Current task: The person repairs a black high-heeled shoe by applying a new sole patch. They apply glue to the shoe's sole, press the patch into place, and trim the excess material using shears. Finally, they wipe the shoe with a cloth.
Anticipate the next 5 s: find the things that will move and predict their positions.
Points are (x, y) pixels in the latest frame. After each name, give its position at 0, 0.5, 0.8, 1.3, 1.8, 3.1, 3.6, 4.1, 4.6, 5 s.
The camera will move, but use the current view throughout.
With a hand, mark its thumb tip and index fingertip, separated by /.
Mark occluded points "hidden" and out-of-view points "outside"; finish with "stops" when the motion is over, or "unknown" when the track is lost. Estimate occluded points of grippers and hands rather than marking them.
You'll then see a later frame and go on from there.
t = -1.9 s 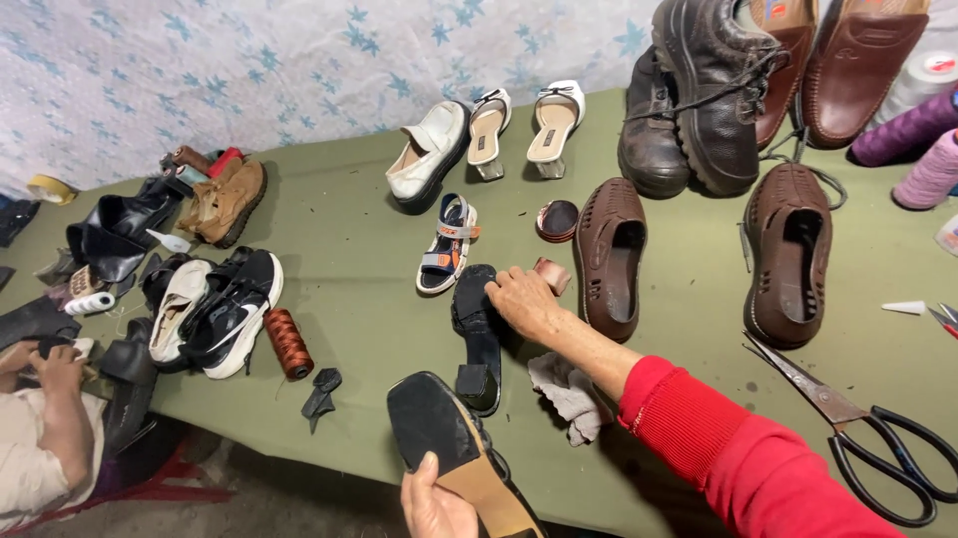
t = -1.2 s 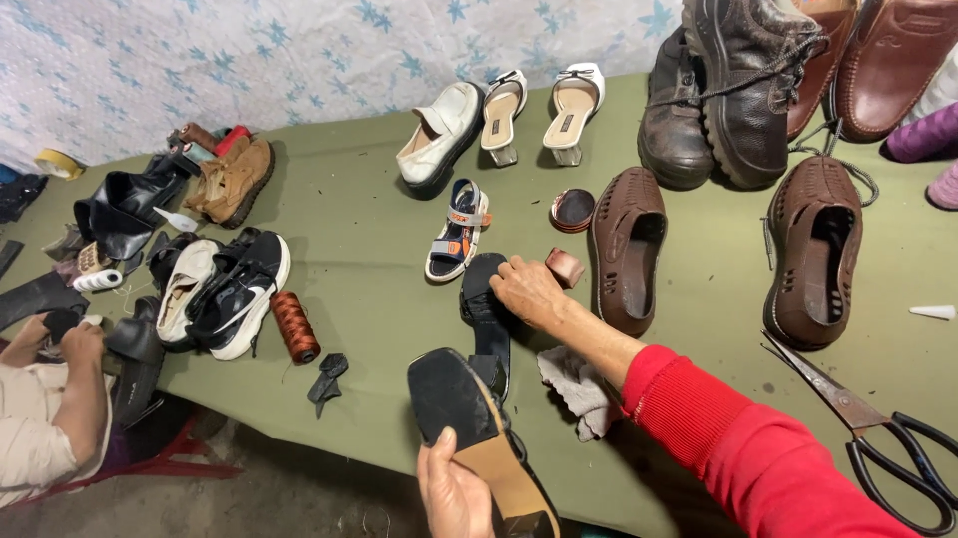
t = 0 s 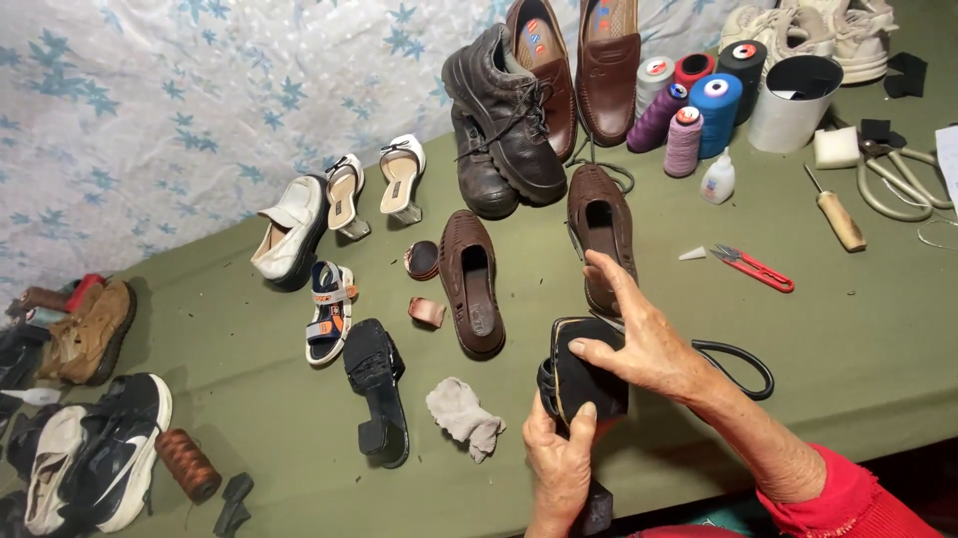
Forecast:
black high-heeled sandal with tan sole: (587, 392) (588, 391) (576, 402) (581, 409) (584, 403) (557, 381) (522, 411) (475, 461) (514, 438) (545, 436)
large black-handled shears: (716, 359) (716, 359) (716, 359) (716, 359) (716, 359) (716, 359) (716, 359) (683, 358) (684, 363) (675, 413)
left hand: (588, 404)/(576, 371) (588, 404)/(573, 370) (567, 384)/(562, 355) (553, 367)/(549, 378) (556, 369)/(552, 364) (523, 365)/(522, 346) (480, 392)/(488, 363) (425, 437)/(436, 428) (474, 427)/(457, 388) (526, 428)/(521, 389)
right hand: (580, 345)/(588, 255) (578, 346)/(585, 255) (594, 376)/(598, 284) (607, 340)/(609, 261) (596, 369)/(580, 364) (703, 198)/(746, 172) (704, 264)/(709, 240) (718, 404)/(726, 362) (728, 399)/(739, 382) (694, 452)/(677, 430)

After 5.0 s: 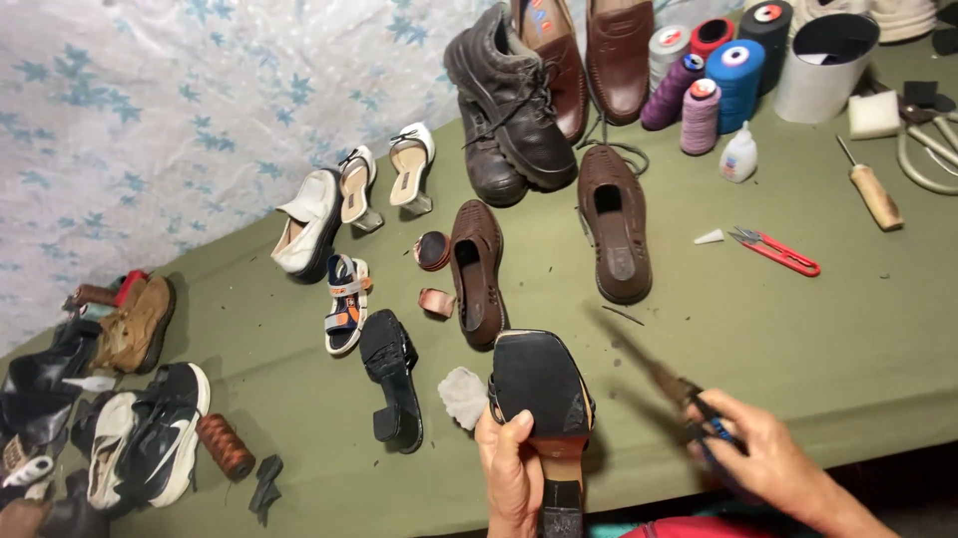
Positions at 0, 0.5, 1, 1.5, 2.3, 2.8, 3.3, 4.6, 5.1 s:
black high-heeled sandal with tan sole: (546, 421) (562, 427) (560, 424) (561, 412) (570, 425) (568, 422) (568, 422) (582, 419) (586, 445)
large black-handled shears: (686, 399) (676, 442) (672, 428) (706, 397) (700, 399) (667, 410) (681, 404) (717, 395) (721, 407)
left hand: (526, 414)/(524, 376) (533, 422)/(530, 378) (544, 430)/(544, 389) (549, 428)/(551, 397) (548, 429)/(548, 380) (547, 427)/(548, 391) (547, 430)/(551, 391) (561, 435)/(550, 436) (560, 453)/(542, 440)
right hand: (705, 438)/(688, 416) (669, 490)/(691, 483) (680, 471)/(689, 467) (705, 438)/(691, 407) (680, 450)/(703, 420) (666, 472)/(681, 425) (666, 463)/(689, 430) (720, 467)/(731, 425) (748, 483)/(762, 410)

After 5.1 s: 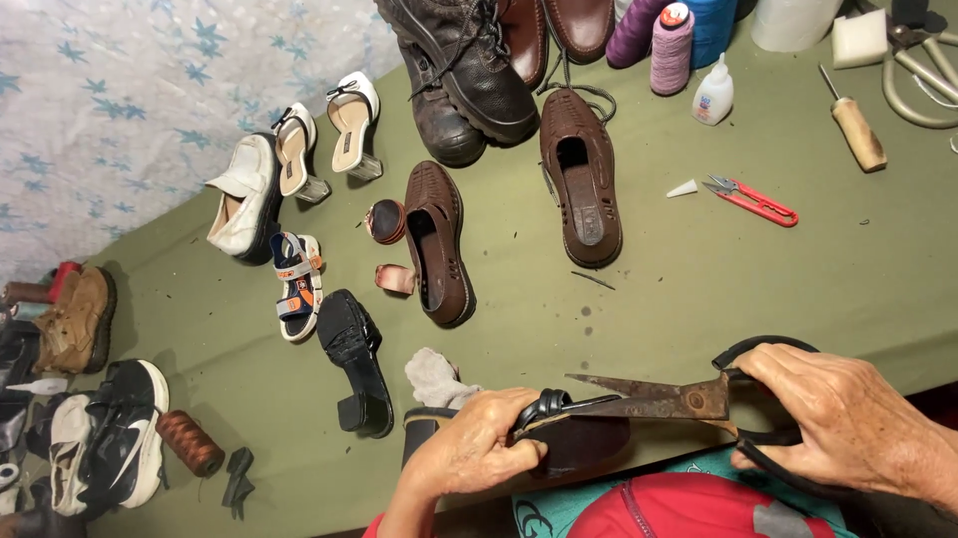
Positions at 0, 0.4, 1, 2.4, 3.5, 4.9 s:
black high-heeled sandal with tan sole: (561, 436) (555, 412) (531, 311) (520, 296) (546, 348) (552, 373)
large black-handled shears: (704, 400) (697, 376) (671, 288) (668, 264) (691, 317) (685, 334)
left hand: (533, 447)/(514, 435) (526, 413)/(528, 404) (507, 317)/(511, 310) (495, 298)/(497, 291) (520, 347)/(512, 338) (528, 375)/(520, 365)
right hand: (727, 454)/(742, 379) (723, 426)/(734, 356) (693, 337)/(709, 267) (691, 314)/(709, 242) (709, 363)/(738, 302) (720, 365)/(740, 308)

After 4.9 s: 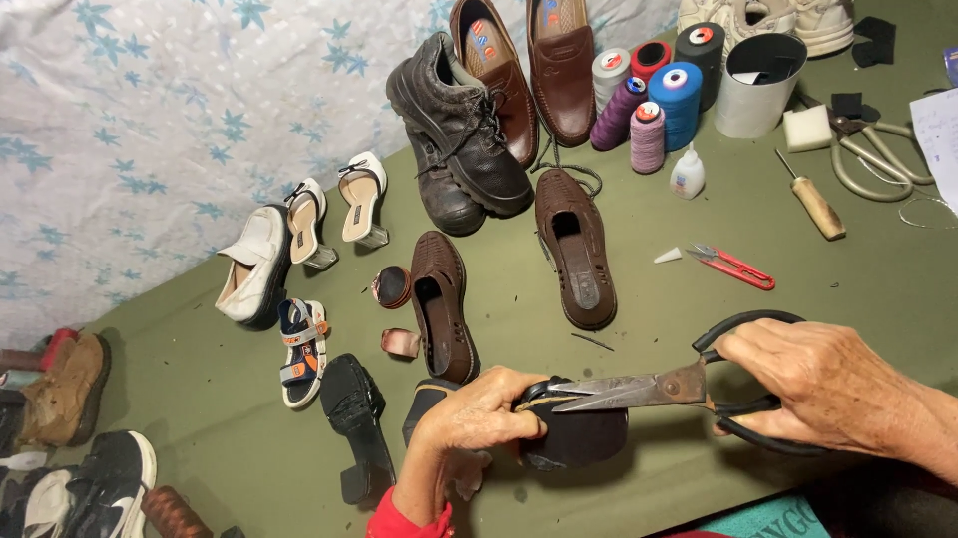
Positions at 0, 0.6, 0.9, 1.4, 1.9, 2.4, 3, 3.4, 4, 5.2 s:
black high-heeled sandal with tan sole: (560, 427) (564, 435) (565, 435) (563, 424) (562, 430) (563, 429) (556, 405) (526, 376) (537, 398) (540, 410)
large black-handled shears: (683, 387) (686, 392) (687, 386) (687, 386) (689, 388) (690, 387) (707, 356) (704, 358) (627, 408) (616, 406)
left hand: (537, 430)/(529, 421) (539, 436)/(527, 422) (539, 433)/(534, 424) (539, 429)/(529, 420) (538, 431)/(529, 422) (540, 430)/(526, 419) (538, 408)/(549, 399) (513, 358)/(517, 337) (510, 394)/(492, 355) (517, 410)/(496, 371)
right hand: (718, 417)/(730, 361) (722, 423)/(737, 371) (724, 416)/(733, 365) (718, 430)/(723, 356) (727, 418)/(737, 363) (724, 418)/(734, 359) (733, 409)/(744, 336) (716, 421)/(729, 374) (629, 459)/(644, 415) (621, 455)/(653, 414)

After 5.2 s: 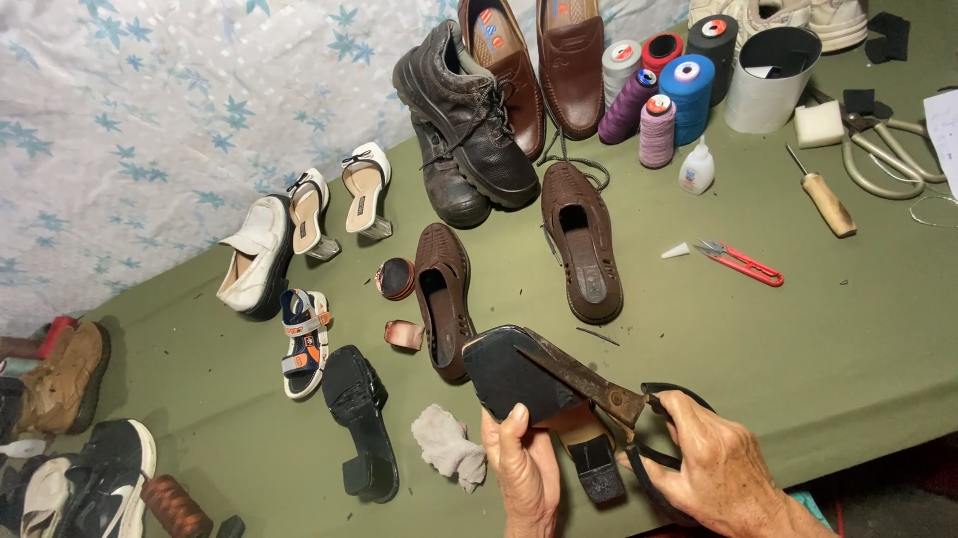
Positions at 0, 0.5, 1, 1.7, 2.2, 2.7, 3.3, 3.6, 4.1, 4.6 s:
black high-heeled sandal with tan sole: (545, 407) (550, 406) (551, 405) (559, 410) (562, 417) (563, 414) (522, 352) (506, 309) (490, 340) (391, 455)
large black-handled shears: (621, 403) (622, 401) (625, 399) (639, 394) (634, 395) (649, 380) (739, 315) (726, 305) (706, 329) (706, 329)
left hand: (522, 407)/(500, 367) (529, 408)/(501, 371) (530, 404)/(504, 367) (536, 409)/(516, 365) (542, 415)/(527, 371) (542, 410)/(529, 367) (489, 330)/(485, 323) (479, 281)/(476, 279) (455, 320)/(452, 301) (333, 461)/(332, 423)
right hand: (626, 453)/(658, 412) (625, 455)/(664, 404) (629, 450)/(668, 413) (644, 452)/(668, 406) (637, 443)/(674, 393) (654, 429)/(677, 392) (752, 352)/(781, 329) (729, 338)/(770, 319) (751, 302)/(779, 308) (610, 378)/(615, 374)

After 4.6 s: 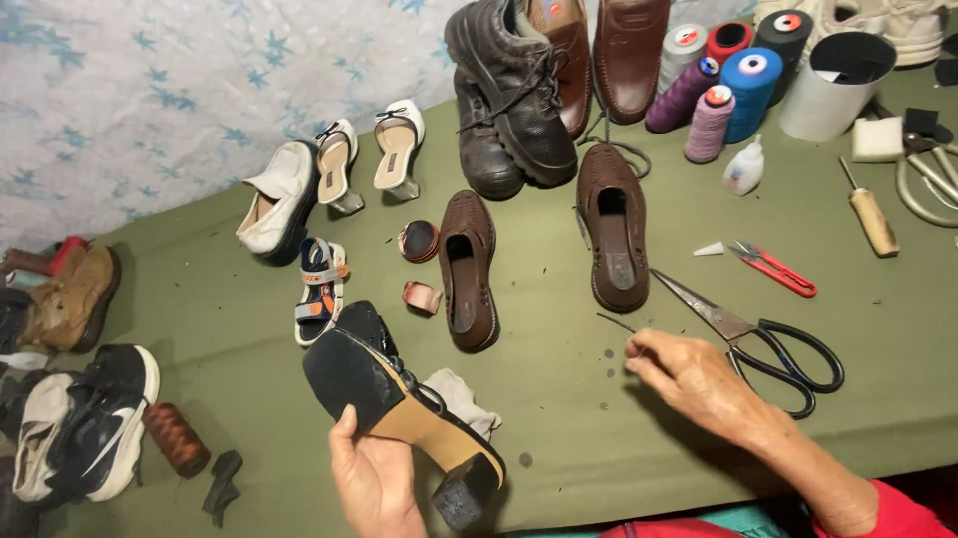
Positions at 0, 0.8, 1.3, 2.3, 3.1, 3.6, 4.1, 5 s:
black high-heeled sandal with tan sole: (404, 411) (468, 381) (357, 449) (475, 404) (537, 375) (519, 365) (502, 345) (500, 249)
crumpled grey cloth: (461, 400) (461, 400) (461, 400) (562, 340) (585, 345) (608, 346) (607, 350) (627, 289)
left hand: (349, 409)/(348, 373) (417, 368)/(418, 338) (297, 456)/(288, 422) (428, 381)/(430, 355) (498, 346)/(506, 319) (473, 331)/(477, 307) (459, 316)/(462, 294) (457, 220)/(465, 208)
right hand: (630, 366)/(634, 362) (595, 377)/(578, 367) (552, 392)/(553, 401) (556, 328)/(552, 303) (581, 355)/(562, 331) (608, 383)/(586, 341) (582, 373)/(579, 339) (599, 313)/(595, 279)

